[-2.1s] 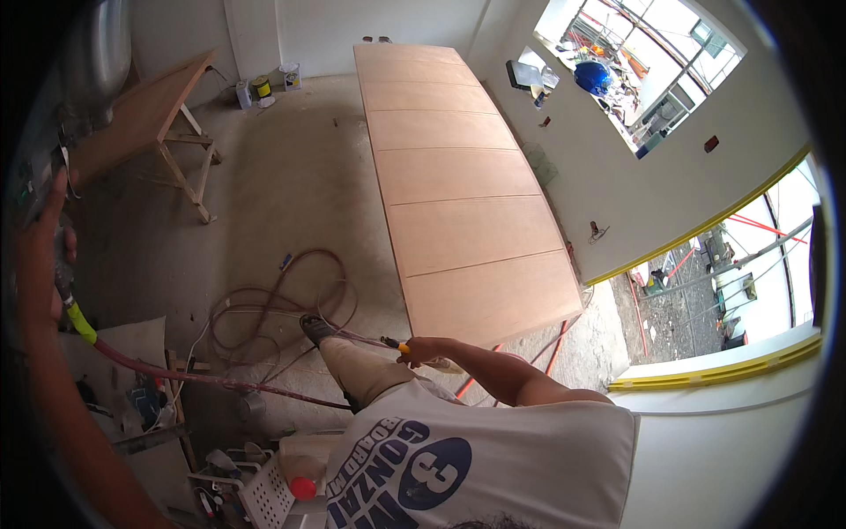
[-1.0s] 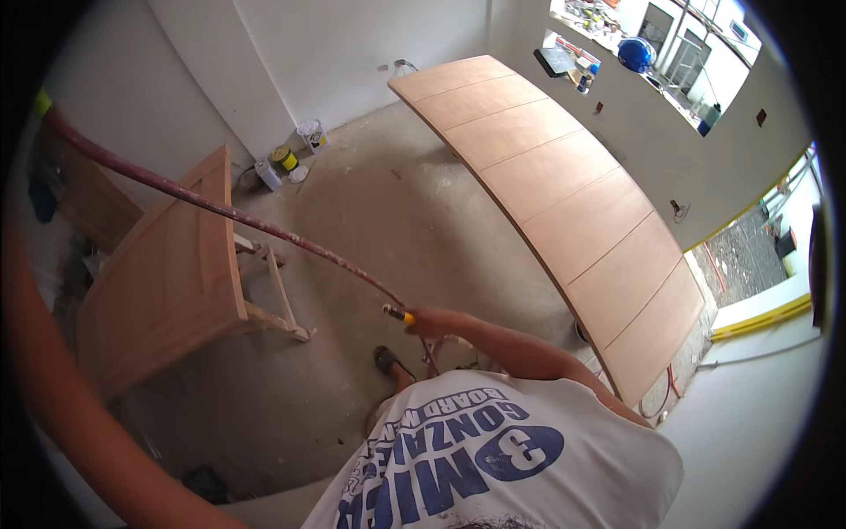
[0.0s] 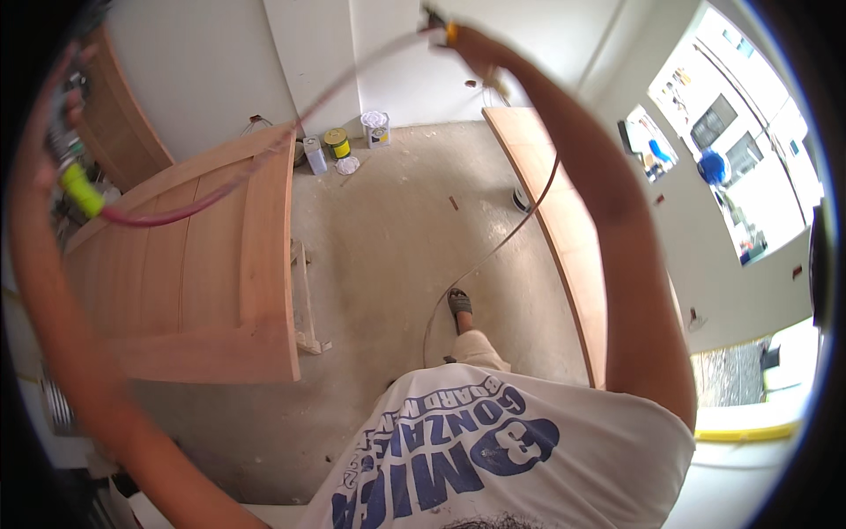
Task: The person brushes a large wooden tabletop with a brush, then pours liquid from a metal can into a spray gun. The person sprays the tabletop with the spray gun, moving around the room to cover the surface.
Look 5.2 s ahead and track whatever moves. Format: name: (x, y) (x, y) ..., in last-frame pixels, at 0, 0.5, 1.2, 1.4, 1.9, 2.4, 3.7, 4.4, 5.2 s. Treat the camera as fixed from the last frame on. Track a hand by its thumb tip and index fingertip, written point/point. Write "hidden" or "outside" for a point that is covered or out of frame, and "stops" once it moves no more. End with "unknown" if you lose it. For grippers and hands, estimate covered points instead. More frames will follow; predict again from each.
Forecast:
metal spray gun with cup: hidden (369, 124) (369, 201) (369, 188) (362, 171) (343, 141) (333, 156) (339, 147) (341, 143)
red air hose: (330, 95) (415, 432) stops
yellow-handled paintbrush: (463, 42) (521, 240) (296, 132) (267, 168) (260, 198) hidden hidden hidden hidden
round metal spray cup lid: hidden (387, 101) (374, 180) (373, 171) (366, 161) (352, 137) (340, 148) (347, 138) (350, 133)
right hand: (433, 28)/(432, 24) (506, 217)/(506, 224) (316, 123)/(305, 122) (287, 157)/(274, 156) (391, 107)/(389, 109) (408, 106)/(407, 111) (381, 115)/(379, 116) (379, 124)/(381, 122) (380, 123)/(383, 120)

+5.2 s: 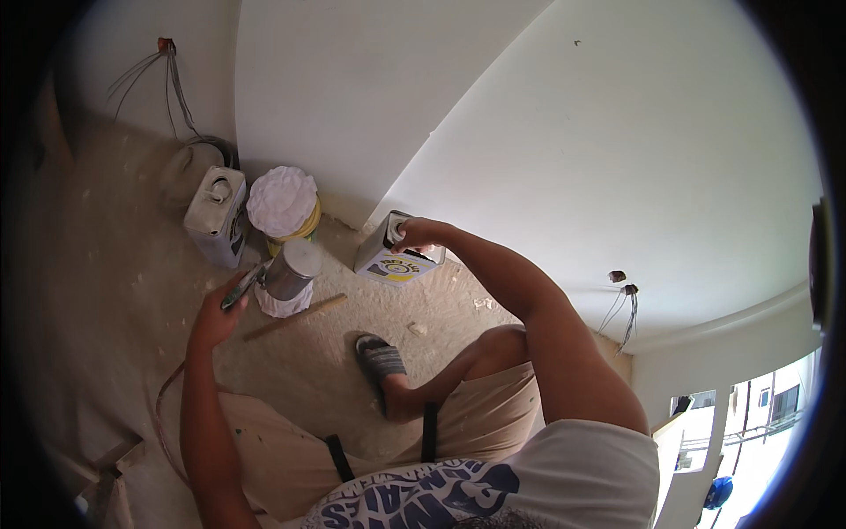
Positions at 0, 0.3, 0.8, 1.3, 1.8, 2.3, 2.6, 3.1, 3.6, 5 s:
metal spray gun with cup: (260, 278) (265, 276) (261, 291) (239, 328) (312, 326) (312, 263) (323, 243) (317, 223) (270, 281) (343, 286)
red air hose: (160, 403) (160, 403) (160, 403) (160, 403) (160, 403) (160, 403) (242, 378) (264, 350) (270, 395) (163, 413)
round metal spray cup lid: (301, 258) (306, 258) (288, 280) (254, 315) (295, 326) (280, 212) (302, 187) (305, 163) (286, 265) (377, 197)
left hand: (243, 300)/(243, 275) (246, 300)/(247, 275) (247, 316)/(244, 291) (243, 341)/(232, 319) (291, 331)/(283, 310) (317, 281)/(318, 273) (328, 259)/(328, 258) (322, 245)/(321, 241) (272, 298)/(261, 282) (322, 306)/(323, 274)
right hand: (393, 254)/(404, 245) (396, 256)/(407, 244) (447, 250)/(460, 221) (413, 286)/(429, 245) (399, 287)/(417, 258) (407, 276)/(430, 239) (407, 276)/(431, 238) (409, 278)/(434, 234) (402, 282)/(427, 245) (370, 223)/(366, 198)

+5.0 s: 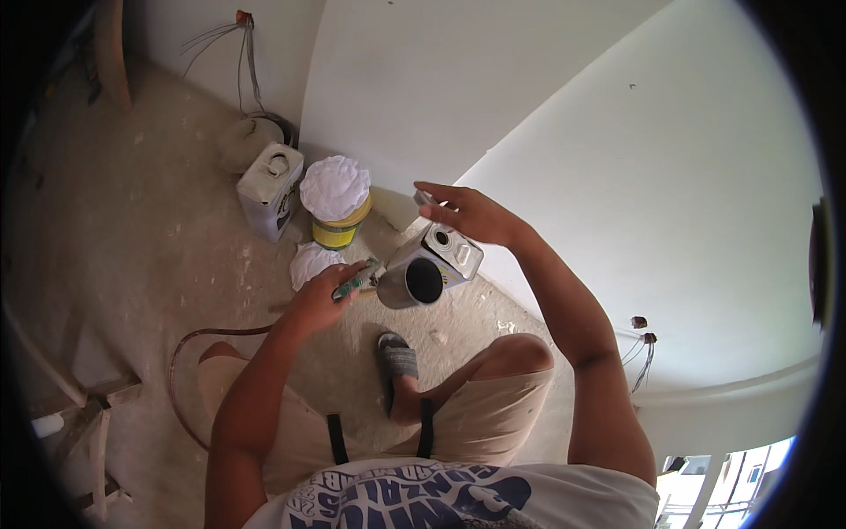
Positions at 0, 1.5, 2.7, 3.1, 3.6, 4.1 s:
metal spray gun with cup: (377, 278) (326, 269) (367, 254) stops
red air hose: (176, 357) (229, 330) (205, 342) (192, 355) (177, 362) (176, 361)
rectangular metal can with yellow logo: (443, 257) (436, 253) (487, 249) (498, 244) stops
round metal spray cup lid: (426, 200) (311, 253) (342, 233) (349, 228) stops
left hand: (353, 292)/(361, 263) (318, 289)/(314, 264) (346, 273)/(349, 243) stops
right hand: (415, 221)/(414, 199) (433, 280)/(466, 254) (492, 287)/(541, 234) (498, 287)/(558, 227) (499, 286)/(554, 220) (500, 288)/(551, 223)

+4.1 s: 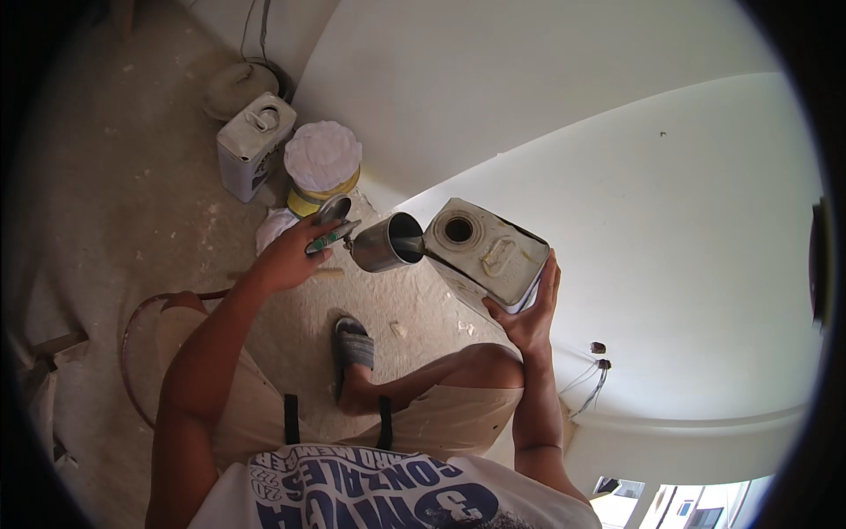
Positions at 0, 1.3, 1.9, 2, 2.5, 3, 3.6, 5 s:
metal spray gun with cup: (354, 239) (350, 241) (352, 240) (352, 240) (351, 240) (351, 232) (255, 270) (211, 243)
red air hose: (126, 337) (126, 328) (126, 326) (125, 327) (125, 327) (143, 329) (188, 320) (127, 340)
rectangular metal can with yellow logo: (485, 255) (484, 257) (486, 257) (487, 257) (486, 255) (487, 255) (467, 232) (509, 280)
round metal spray cup lid: (333, 210) (333, 211) (334, 211) (334, 211) (333, 211) (332, 208) (249, 228) (189, 213)
left hand: (327, 253)/(337, 221) (327, 253)/(339, 221) (330, 254)/(339, 221) (330, 253)/(340, 221) (328, 254)/(338, 221) (327, 252)/(335, 220) (262, 293)/(249, 256) (217, 265)/(196, 228)

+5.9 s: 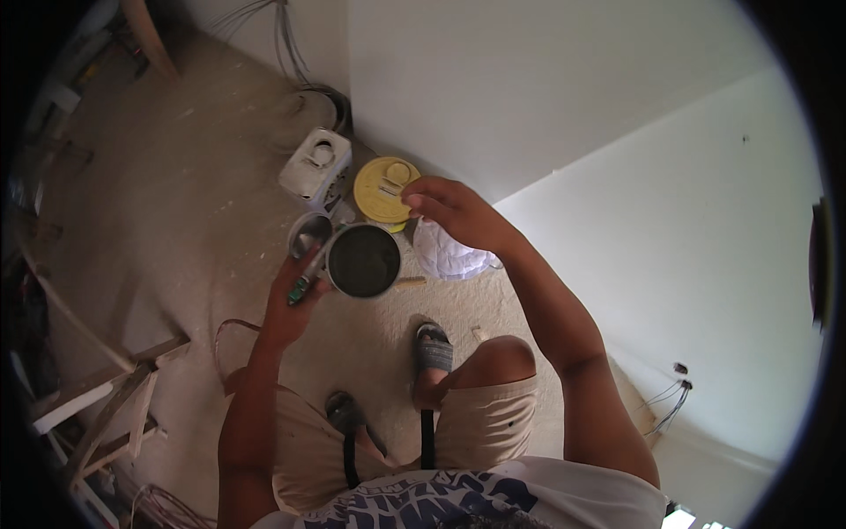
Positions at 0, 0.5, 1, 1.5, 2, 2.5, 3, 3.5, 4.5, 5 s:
metal spray gun with cup: (328, 270) (357, 440) hidden hidden hidden hidden hidden hidden hidden hidden
red air hose: (221, 333) (98, 428) outside outside outside outside outside hidden outside outside
round metal spray cup lid: (309, 234) (260, 343) hidden hidden hidden hidden hidden hidden hidden hidden
left hand: (323, 284)/(314, 246) (308, 460)/(274, 383) unknown
right hand: (411, 202)/(405, 203) (217, 325)/(280, 321) unknown

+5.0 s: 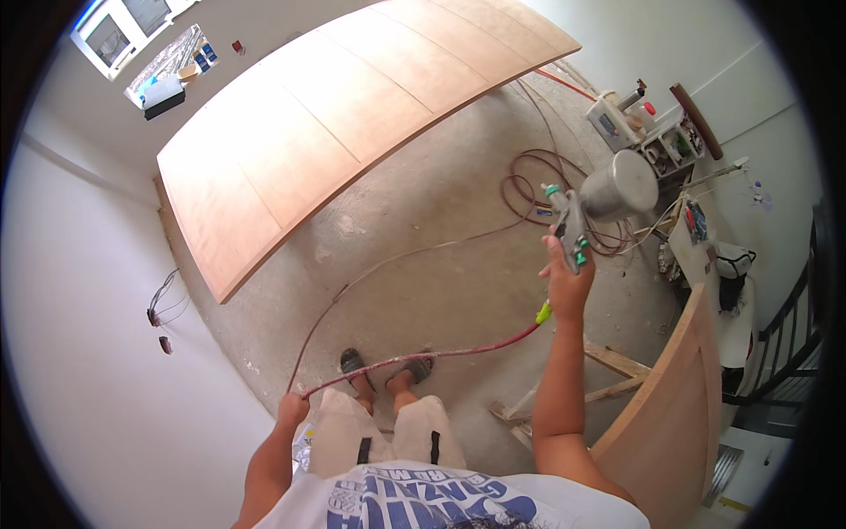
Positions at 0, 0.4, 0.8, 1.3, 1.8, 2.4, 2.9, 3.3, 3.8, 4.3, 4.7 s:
metal spray gun with cup: (579, 216) (515, 236) (570, 217) (643, 130) (671, 66) (647, 6) outside outside outside outside outside
red air hose: (416, 356) (379, 370) (390, 341) (477, 256) (566, 154) (618, 94) (607, 48) (579, 22) outside outside outside
round metal spray cup lid: (634, 180) (569, 210) (610, 200) (664, 123) (689, 60) outside outside outside outside outside outside
left hand: (307, 392)/(300, 405) (281, 420)/(275, 433) (280, 374)/(271, 385) (375, 281)/(359, 297) (505, 160)/(494, 177) (571, 76)/(565, 84) (599, 55)/(596, 62) (597, 40)/(594, 46) (563, 10)/(561, 15) outside outside
right hand: (555, 238)/(557, 226) (487, 255)/(497, 246) (545, 228)/(561, 217) (631, 132)/(638, 131) (662, 66)/(661, 70) (643, 8)/(641, 8) outside outside outside outside outside

